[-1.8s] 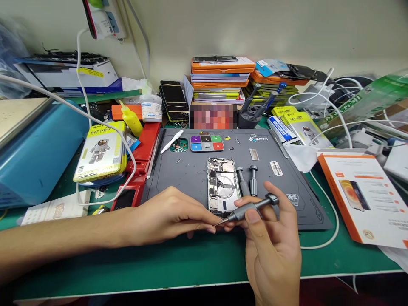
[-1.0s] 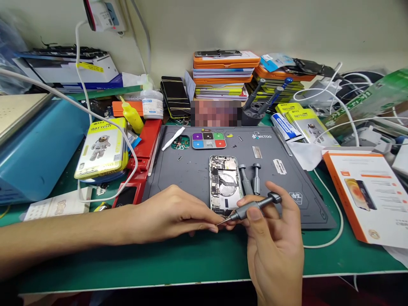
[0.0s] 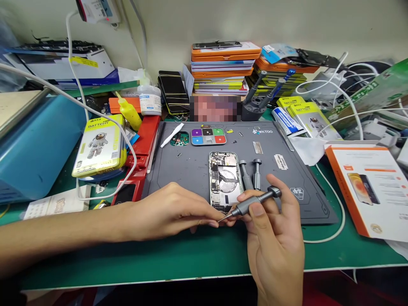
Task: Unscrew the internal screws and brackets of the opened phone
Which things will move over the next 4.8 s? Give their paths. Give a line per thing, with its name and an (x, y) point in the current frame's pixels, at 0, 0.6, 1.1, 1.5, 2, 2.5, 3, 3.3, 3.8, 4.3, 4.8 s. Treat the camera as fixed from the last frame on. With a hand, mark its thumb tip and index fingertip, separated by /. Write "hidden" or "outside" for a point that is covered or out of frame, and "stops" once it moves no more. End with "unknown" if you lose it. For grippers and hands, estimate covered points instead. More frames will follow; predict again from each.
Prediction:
gray precision screwdriver: (252, 203) (253, 204) (251, 204) (251, 203) (255, 208) (253, 205) (240, 198) (236, 197) (254, 204) (268, 206) (267, 205)
left hand: (215, 227)/(231, 223) (215, 227)/(232, 225) (215, 225)/(230, 225) (216, 226)/(232, 226) (215, 232)/(235, 232) (202, 181)/(204, 193) (205, 188)/(202, 197) (204, 191)/(200, 200) (210, 198)/(211, 200) (217, 217)/(224, 215) (216, 227)/(226, 227)
right hand: (258, 201)/(269, 177) (256, 199)/(270, 176) (257, 199)/(269, 176) (256, 198)/(268, 175) (263, 203)/(270, 177) (236, 204)/(256, 186) (225, 203)/(248, 178) (224, 203)/(244, 179) (237, 204)/(277, 180) (251, 205)/(308, 185) (260, 205)/(300, 179)

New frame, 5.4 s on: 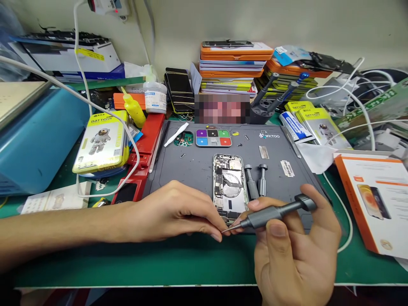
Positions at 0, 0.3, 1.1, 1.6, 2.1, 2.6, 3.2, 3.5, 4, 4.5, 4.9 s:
gray precision screwdriver: (271, 214) (268, 214) (267, 217) (266, 217) (264, 216) (253, 207) (242, 202) (234, 205) (232, 207) (230, 209) (232, 212)
left hand: (221, 241)/(232, 241) (221, 243)/(233, 246) (220, 243)/(230, 249) (219, 245)/(229, 248) (219, 247)/(233, 256) (208, 187)/(212, 186) (209, 195)/(216, 191) (210, 196)/(216, 191) (208, 199)/(215, 198) (209, 200)/(217, 201) (210, 201)/(218, 203)
right hand: (271, 213)/(302, 184) (270, 214)/(297, 182) (270, 215)/(296, 184) (265, 214)/(294, 186) (267, 214)/(289, 184) (237, 202)/(295, 189) (228, 205)/(254, 179) (223, 211)/(242, 190) (239, 216)/(248, 201) (243, 221)/(246, 207) (245, 225)/(250, 209)

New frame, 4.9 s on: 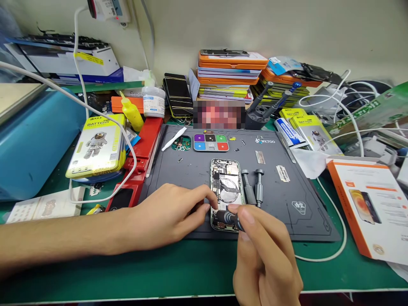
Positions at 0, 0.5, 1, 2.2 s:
gray precision screwdriver: (229, 218) (231, 209) (251, 210) (239, 217)
left hand: (207, 207)/(215, 209) (207, 204)/(213, 205) (204, 211)/(215, 213) (204, 216)/(210, 217)
right hand: (243, 232)/(248, 216) (221, 217)/(249, 199) (235, 214)/(270, 190) (237, 232)/(256, 214)

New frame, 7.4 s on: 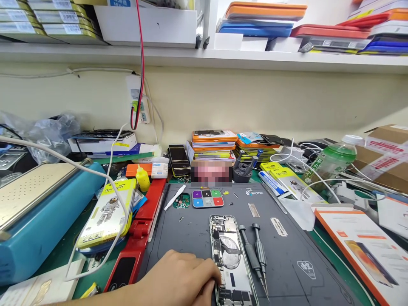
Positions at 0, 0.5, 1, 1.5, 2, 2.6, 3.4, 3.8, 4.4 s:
gray precision screwdriver: hidden hidden (359, 283) (298, 263) (305, 263) (301, 264) (305, 265) (304, 258) (205, 235)
left hand: (205, 282)/(213, 280) (209, 283)/(197, 290) (178, 223)/(176, 223) (176, 219)/(171, 224) (194, 259)/(191, 263) (206, 264)/(204, 265) (216, 272)/(214, 269) (218, 292)/(198, 303) (213, 289)/(194, 300)

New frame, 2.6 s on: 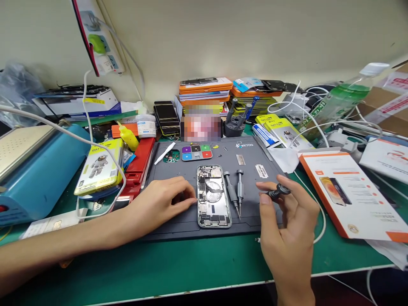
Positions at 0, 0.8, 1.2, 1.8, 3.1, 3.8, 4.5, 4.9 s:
gray precision screwdriver: (275, 193) (279, 193) (278, 186) (191, 178) (237, 200) (235, 198) stops
left hand: (193, 199)/(192, 200) (200, 204)/(200, 202) (200, 215)/(185, 223) (198, 215)/(184, 222) (201, 212)/(207, 212) (199, 209)/(207, 210) (199, 213)/(206, 215) (199, 215)/(207, 217)
right hand: (262, 197)/(278, 176) (264, 195)/(284, 175) (261, 185)/(295, 161) (197, 183)/(187, 187) (232, 200)/(252, 175) (233, 198)/(251, 175) (232, 198)/(245, 175) (232, 199)/(245, 176)

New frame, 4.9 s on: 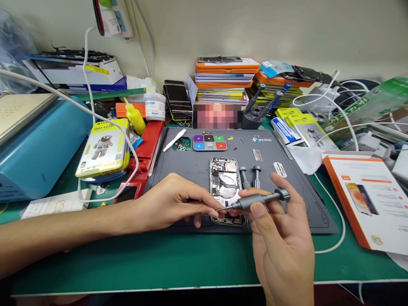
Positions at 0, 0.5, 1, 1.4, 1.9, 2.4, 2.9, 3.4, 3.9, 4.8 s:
gray precision screwdriver: (255, 201) (255, 201) (268, 201) (253, 190) (241, 187) (240, 186) (229, 189) (226, 191) (233, 189) (236, 193)
left hand: (218, 214)/(225, 216) (218, 217)/(227, 219) (212, 201)/(220, 201) (210, 204)/(215, 203) (209, 203)/(215, 202) (209, 203)/(214, 202) (208, 203)/(214, 202) (208, 204)/(214, 203) (208, 203)/(215, 203) (208, 203)/(218, 203)
right hand: (258, 201)/(272, 175) (258, 200)/(269, 175) (266, 200)/(290, 175) (239, 196)/(270, 170) (230, 194)/(254, 165) (230, 194)/(252, 166) (235, 197)/(241, 174) (232, 197)/(236, 176) (242, 197)/(248, 170) (242, 204)/(245, 174)

